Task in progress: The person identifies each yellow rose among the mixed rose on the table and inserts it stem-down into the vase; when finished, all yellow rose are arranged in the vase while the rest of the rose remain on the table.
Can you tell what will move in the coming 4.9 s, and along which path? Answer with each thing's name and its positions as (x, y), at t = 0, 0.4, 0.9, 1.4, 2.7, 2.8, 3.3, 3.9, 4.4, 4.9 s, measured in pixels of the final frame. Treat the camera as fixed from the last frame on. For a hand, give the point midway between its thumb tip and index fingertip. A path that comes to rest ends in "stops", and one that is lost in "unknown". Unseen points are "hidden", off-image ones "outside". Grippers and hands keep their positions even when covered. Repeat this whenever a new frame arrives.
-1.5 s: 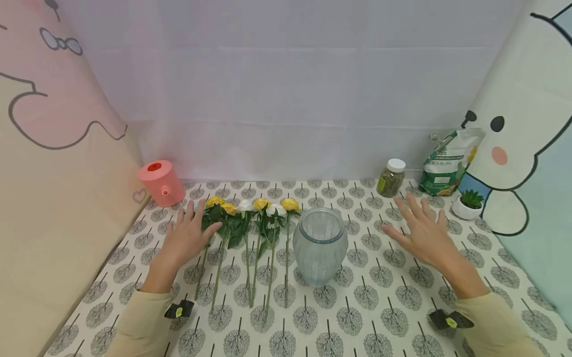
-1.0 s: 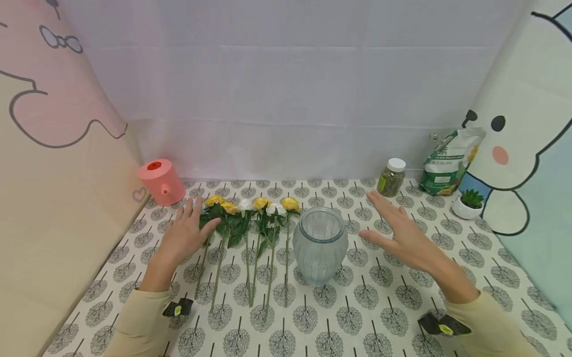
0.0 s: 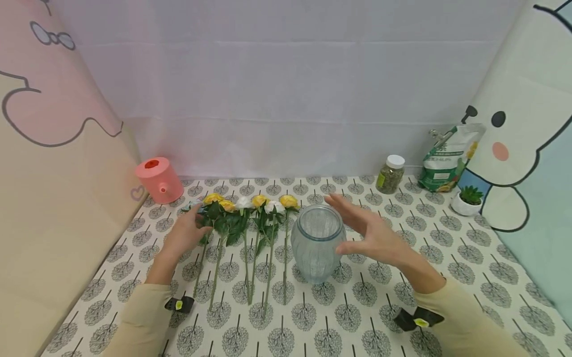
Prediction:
yellow rose: (206, 235) (206, 235) (203, 231) (199, 224) (206, 218) (207, 217) (209, 213) (206, 209) (212, 189) (217, 179)
left hand: (205, 215) (205, 220) (199, 218) (195, 211) (202, 202) (201, 202) (200, 207) (200, 200) (194, 173) (194, 158)

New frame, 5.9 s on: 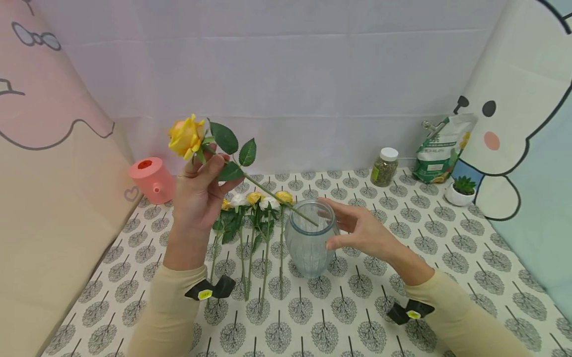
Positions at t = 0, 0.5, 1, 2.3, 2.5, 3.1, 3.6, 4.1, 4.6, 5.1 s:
yellow rose: (239, 171) (277, 190) (282, 192) (301, 210) stops
left hand: (215, 154) (256, 168) (263, 170) (292, 192) (294, 193) (295, 196) (286, 198) (231, 181) (210, 198) (214, 212)

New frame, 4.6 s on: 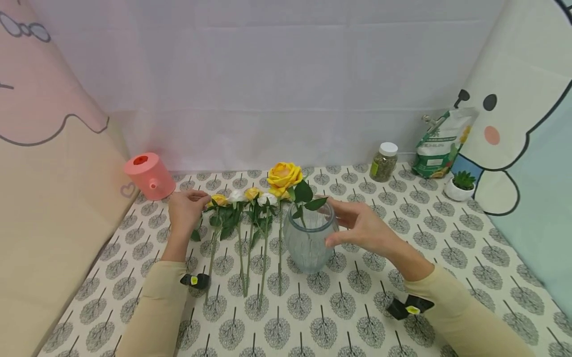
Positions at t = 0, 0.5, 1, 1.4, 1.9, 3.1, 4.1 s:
yellow rose: (215, 234) (215, 234) (216, 235) (215, 231) (208, 222) (209, 206) (220, 194)
left hand: (208, 195) (212, 209) (214, 209) (211, 207) (206, 195) (186, 176) (166, 168)

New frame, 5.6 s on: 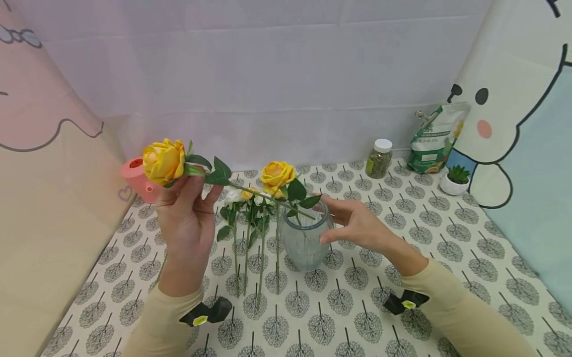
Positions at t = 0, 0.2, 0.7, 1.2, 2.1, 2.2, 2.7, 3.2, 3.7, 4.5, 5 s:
yellow rose: (228, 182) (242, 183) (265, 186) (280, 188) (290, 194) (293, 196) (295, 198) stops
left hand: (192, 169) (209, 168) (239, 171) (258, 169) (276, 173) (278, 174) (283, 176) (287, 183) (270, 180) (248, 191) (250, 205)

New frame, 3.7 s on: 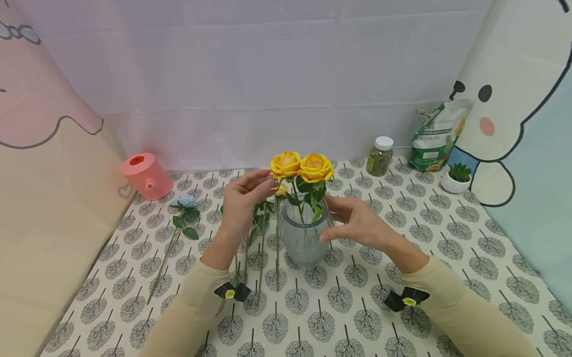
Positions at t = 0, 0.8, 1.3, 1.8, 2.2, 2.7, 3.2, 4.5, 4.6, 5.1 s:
yellow rose: (248, 243) (248, 243) (248, 243) (248, 243) (247, 227) (247, 226) (247, 223) (236, 204) (236, 202) (239, 197)
left hand: (271, 178) (248, 188) (250, 202) (253, 205) (250, 201) (248, 202) (246, 200) (231, 179) (230, 177) (227, 170)

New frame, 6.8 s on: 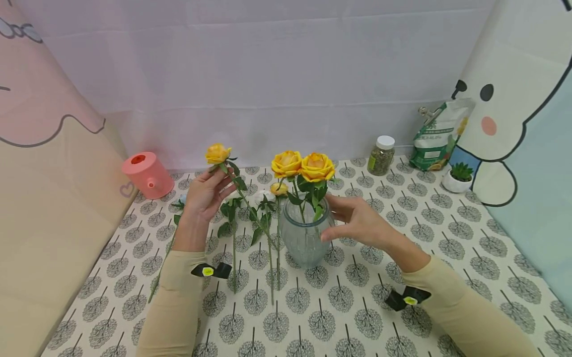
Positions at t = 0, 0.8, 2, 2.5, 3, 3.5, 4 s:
yellow rose: (243, 195) (219, 186) (207, 177) (225, 179) (244, 183) (265, 186) (277, 184)
left hand: (224, 164) (180, 153) (161, 159) (191, 163) (217, 168) (242, 171) (259, 166)

